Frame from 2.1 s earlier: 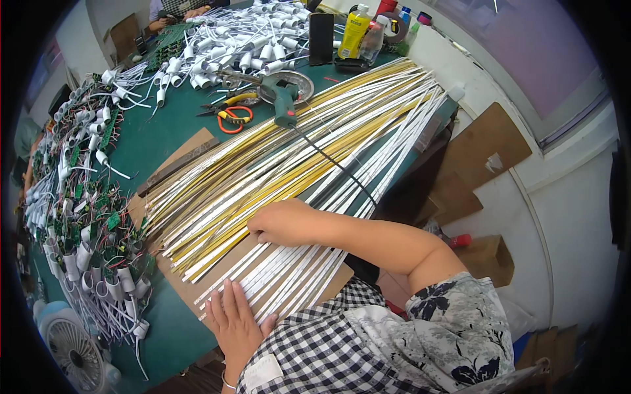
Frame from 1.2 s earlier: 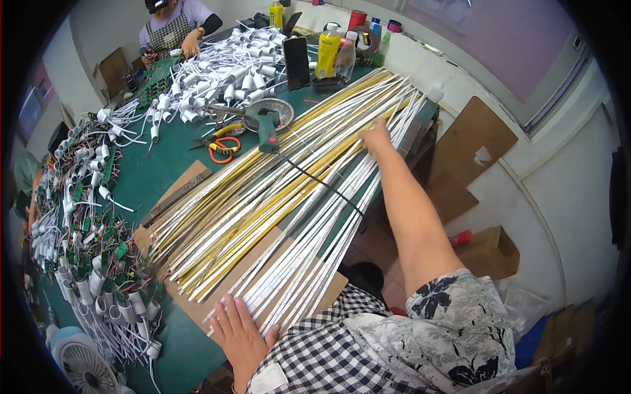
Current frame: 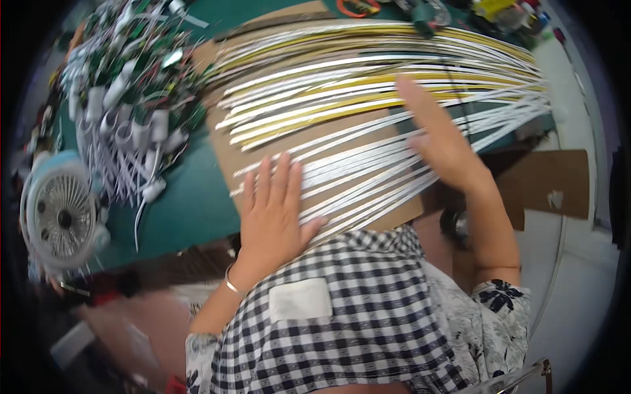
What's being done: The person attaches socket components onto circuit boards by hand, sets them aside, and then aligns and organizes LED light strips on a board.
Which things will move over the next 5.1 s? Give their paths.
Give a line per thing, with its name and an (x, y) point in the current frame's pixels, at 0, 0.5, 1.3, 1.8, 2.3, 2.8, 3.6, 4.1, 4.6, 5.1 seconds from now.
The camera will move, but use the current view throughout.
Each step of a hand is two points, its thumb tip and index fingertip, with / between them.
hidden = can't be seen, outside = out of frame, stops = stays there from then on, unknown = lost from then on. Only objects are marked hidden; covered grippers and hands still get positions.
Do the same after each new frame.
bunch of white LED strips: (396, 158) (357, 158) (329, 158) (335, 156) (334, 160) (342, 162) (344, 165) (343, 183) (366, 186) (366, 186)
left hand: (320, 218)/(293, 165) (238, 191)/(197, 142) (196, 166)/(212, 118) (192, 175)/(200, 138) (204, 166)/(210, 134) (280, 210)/(256, 157) (290, 229)/(271, 183) (290, 226)/(269, 180) (273, 188)/(266, 155) (259, 171)/(254, 142)
right hand: (402, 137)/(399, 85) (350, 182)/(337, 132) unknown

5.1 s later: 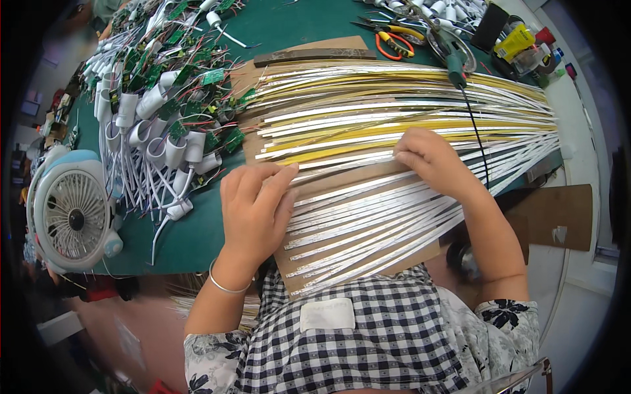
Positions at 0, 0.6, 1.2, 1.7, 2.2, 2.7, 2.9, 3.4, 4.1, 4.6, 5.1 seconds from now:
bunch of white LED strips: (399, 215) (401, 213) (422, 213) (400, 213) (398, 213) (408, 205) (413, 198) (412, 206) stops
bunch of yellow and white LED strips: (385, 116) (385, 116) (385, 116) (385, 116) (385, 116) (385, 116) (385, 116) (385, 116) (386, 105) stops
left hand: (294, 195)/(293, 168) (319, 223)/(307, 172) (319, 224)/(316, 184) (327, 240)/(323, 193) (327, 238)/(313, 184) (329, 237)/(314, 183) (322, 236)/(309, 184) (320, 235)/(306, 185) (325, 227)/(313, 177) (325, 233)/(314, 183) (324, 232)/(315, 184)
right hand: (398, 157)/(399, 153) (386, 201)/(384, 155) (417, 167)/(422, 158) (419, 174)/(421, 160) (401, 187)/(396, 156) (408, 149)/(408, 147) (398, 144)/(399, 140) (395, 156)/(397, 152) (405, 132)/(403, 127) (414, 143)/(411, 135) (425, 137)/(416, 132)

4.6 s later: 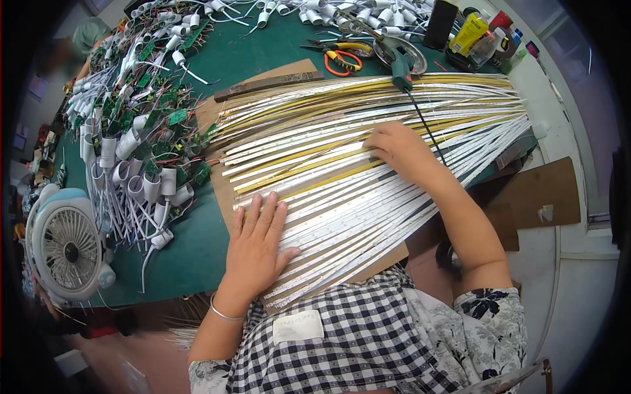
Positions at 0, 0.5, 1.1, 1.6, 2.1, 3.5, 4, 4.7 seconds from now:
right hand: (373, 153)/(369, 146) (384, 146)/(374, 142) (383, 139)/(380, 136) (379, 142)/(379, 138) (383, 149)/(380, 144) (398, 169)/(391, 154) (365, 202)/(356, 161) (380, 141)/(379, 138)

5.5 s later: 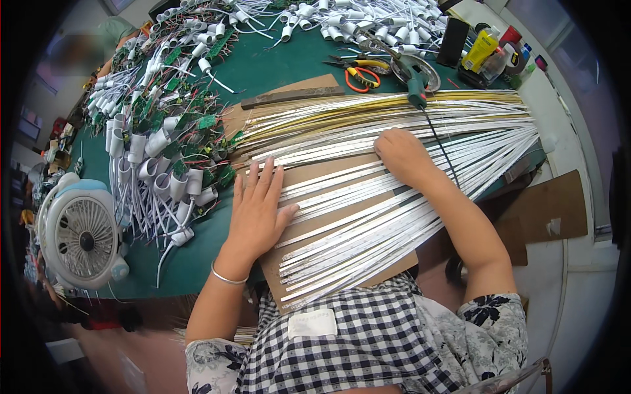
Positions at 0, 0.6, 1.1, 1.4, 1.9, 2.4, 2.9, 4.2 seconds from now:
left hand: (291, 206)/(276, 168) (294, 201)/(278, 161) (296, 213)/(279, 173) (298, 209)/(278, 170) (300, 226)/(280, 183) (300, 214)/(281, 174) unknown
right hand: (379, 153)/(382, 150) (355, 173)/(349, 137) (359, 174)/(352, 144) (352, 159)/(346, 129) (359, 184)/(351, 149) (364, 163)/(352, 146) (371, 153)/(370, 151) (370, 175)/(361, 151)

